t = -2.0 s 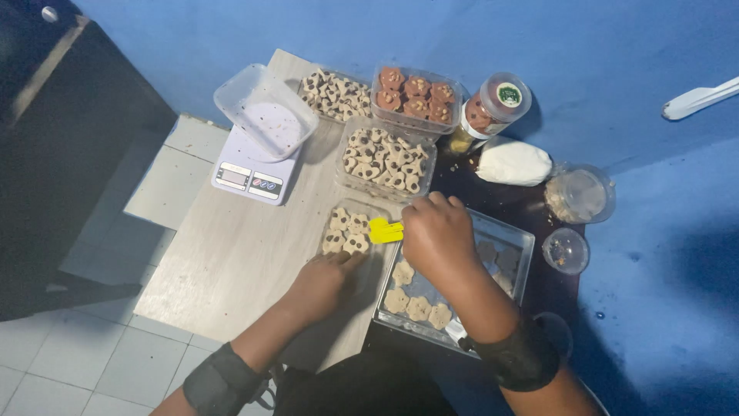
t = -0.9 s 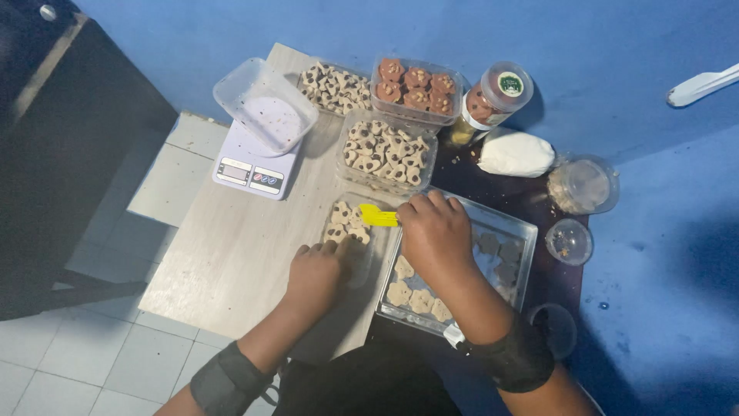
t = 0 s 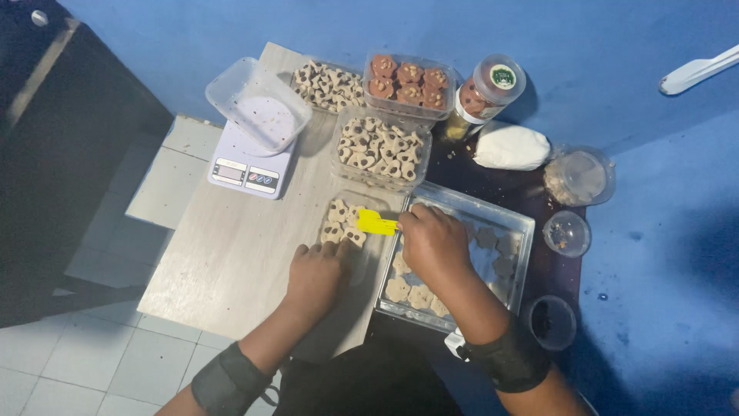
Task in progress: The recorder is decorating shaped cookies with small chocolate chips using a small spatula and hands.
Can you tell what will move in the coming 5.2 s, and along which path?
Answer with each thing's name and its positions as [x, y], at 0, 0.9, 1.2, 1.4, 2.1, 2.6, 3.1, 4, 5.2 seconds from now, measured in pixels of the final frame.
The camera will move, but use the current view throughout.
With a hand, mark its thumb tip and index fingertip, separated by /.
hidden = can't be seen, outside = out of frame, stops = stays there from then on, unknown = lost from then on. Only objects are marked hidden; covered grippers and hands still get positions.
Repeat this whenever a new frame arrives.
yellow plastic spatula: [380, 224] [375, 227] [378, 220] [378, 234] [381, 231] [382, 232] [517, 264] [574, 323] [570, 305]
left hand: [342, 269]/[345, 242] [349, 259]/[342, 230] [349, 261]/[341, 235] [347, 261]/[336, 246] [335, 262]/[342, 245] [440, 326]/[468, 286] [522, 331]/[550, 285] [560, 340]/[587, 337] [541, 341]/[557, 317]
right hand: [405, 229]/[405, 229] [403, 227]/[396, 226] [406, 226]/[402, 220] [407, 240]/[403, 236] [410, 242]/[407, 235] [406, 245]/[406, 228] [552, 296]/[556, 281] [590, 359]/[591, 346] [556, 336]/[553, 336]

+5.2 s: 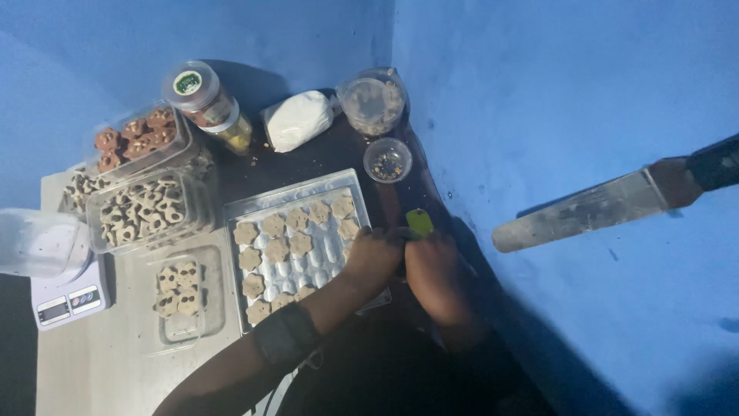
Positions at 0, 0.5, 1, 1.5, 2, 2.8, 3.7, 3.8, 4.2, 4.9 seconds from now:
left hand: [400, 275]/[400, 245] [399, 274]/[400, 254] [396, 270]/[400, 252] [399, 268]/[408, 233] [389, 252]/[403, 238] [377, 247]/[391, 240] [392, 256]/[394, 246] [390, 259]/[397, 245] [386, 269]/[401, 251] [390, 273]/[395, 262]
right hand: [415, 260]/[415, 261] [420, 262]/[419, 260] [414, 258]/[415, 258] [410, 254]/[412, 248] [412, 262]/[415, 255] [400, 268]/[399, 261] [412, 261]/[411, 251] [412, 265]/[412, 253] [411, 265]/[413, 256] [415, 257]/[411, 236]

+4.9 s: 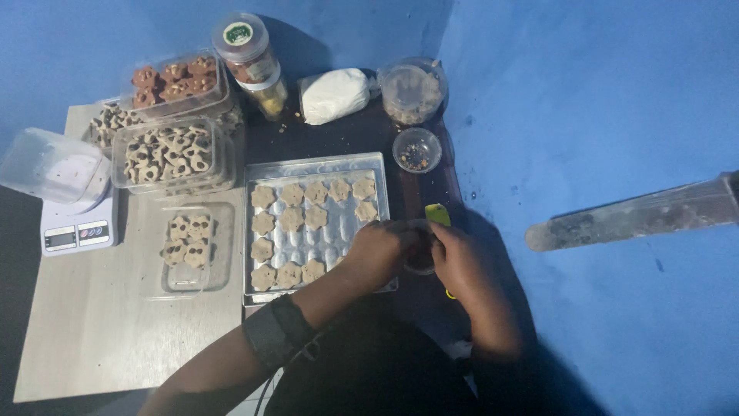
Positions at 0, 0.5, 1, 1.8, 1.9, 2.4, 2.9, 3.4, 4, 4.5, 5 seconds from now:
left hand: [408, 255]/[414, 246] [405, 249]/[410, 241] [401, 252]/[410, 248] [411, 250]/[418, 240] [418, 252]/[420, 241] [401, 252]/[406, 247] [383, 252]/[394, 246] [306, 257]/[311, 243] [283, 221]/[282, 217] [296, 217]/[295, 210] [281, 230]/[285, 224]
right hand: [434, 244]/[433, 223] [433, 244]/[434, 231] [432, 244]/[435, 232] [430, 248]/[431, 244] [430, 243]/[432, 239] [434, 246]/[431, 237] [410, 234]/[411, 225] [320, 237]/[313, 229] [300, 216]/[295, 210] [307, 217]/[301, 207] [306, 221]/[297, 205]

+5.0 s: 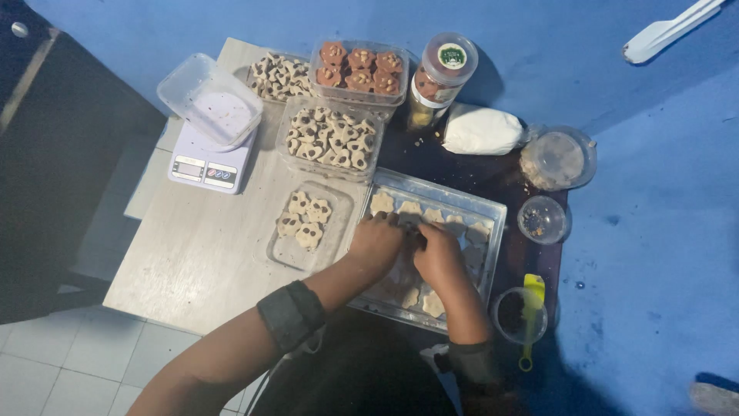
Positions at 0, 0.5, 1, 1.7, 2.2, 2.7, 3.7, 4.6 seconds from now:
yellow plastic spatula: [532, 299] [532, 299] [532, 299] [532, 299] [536, 299] [539, 298] [496, 259] [434, 237]
left hand: [393, 241]/[397, 236] [385, 272]/[388, 252] [406, 262]/[399, 240] [406, 274]/[405, 244] [467, 358]/[474, 350] [512, 409]/[500, 395] [482, 313]/[474, 305] [378, 289]/[373, 274]
right hand: [422, 244]/[417, 224] [416, 264]/[411, 249] [420, 261]/[414, 248] [420, 267]/[414, 245] [540, 299]/[545, 290] [533, 355]/[538, 344] [534, 306]/[538, 293] [480, 263]/[464, 240]

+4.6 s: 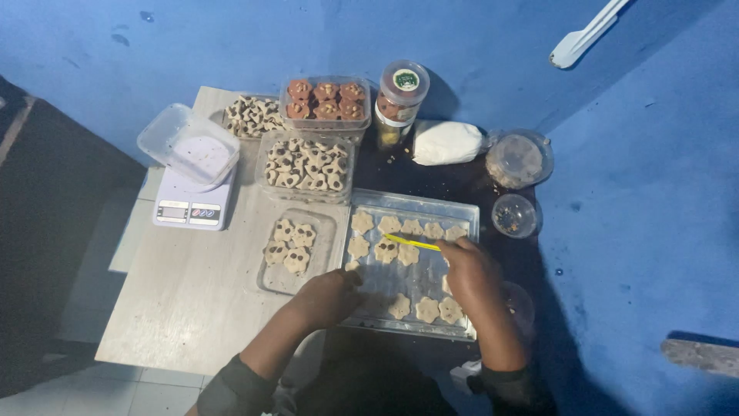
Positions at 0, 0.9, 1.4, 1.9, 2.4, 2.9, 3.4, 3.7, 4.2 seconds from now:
yellow plastic spatula: [411, 243] [410, 245] [410, 245] [409, 245] [418, 242] [426, 295] [430, 286] [423, 292] [429, 286]
flower-shaped beige cookie: [386, 251] [386, 251] [386, 251] [387, 258] [387, 266] [385, 272] [391, 272] stops
left hand: [364, 297]/[358, 284] [368, 300]/[371, 277] [373, 299]/[373, 272] [367, 303]/[371, 279] [367, 296]/[363, 290] [374, 288]/[377, 267] [379, 294]/[380, 265] [382, 299]/[378, 271] [376, 290]/[370, 281]
right hand: [454, 260]/[437, 241] [449, 261]/[432, 242] [451, 259]/[434, 242] [451, 259]/[434, 241] [460, 260]/[450, 242] [459, 305]/[459, 303] [462, 302]/[463, 298] [454, 302]/[456, 300] [464, 303]/[461, 305]

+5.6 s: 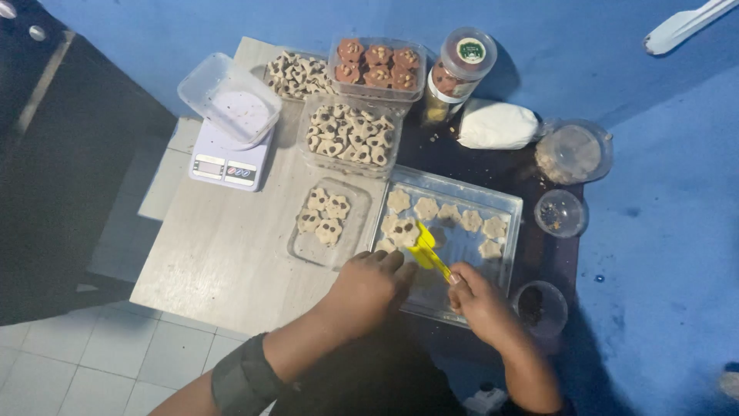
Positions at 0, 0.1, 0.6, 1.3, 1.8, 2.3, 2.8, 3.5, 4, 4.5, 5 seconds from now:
yellow plastic spatula: [426, 250] [404, 244] [338, 251] [334, 236] [324, 232] [323, 245] [317, 251] [321, 256] [501, 220] [578, 296] [563, 281]
flower-shaped beige cookie: [404, 231] [384, 223] [309, 239] [291, 242] [296, 238] [296, 236] [292, 243] stops
left hand: [401, 290]/[405, 273] [392, 295]/[403, 267] [350, 285]/[332, 244] [326, 284]/[301, 265] [309, 286]/[296, 260] [305, 281]/[299, 261] [273, 278]/[277, 248] [305, 280]/[279, 235] [392, 296]/[399, 254] [561, 368]/[613, 365] [575, 373]/[625, 374]
right hand: [452, 278]/[446, 281] [431, 275]/[426, 278] [359, 275]/[362, 284] [360, 254]/[370, 255] [354, 249]/[359, 244] [351, 254]/[356, 246] [339, 262]/[340, 251] [351, 264]/[348, 253] [522, 256]/[518, 249] [572, 333]/[584, 316] [558, 331]/[573, 316]

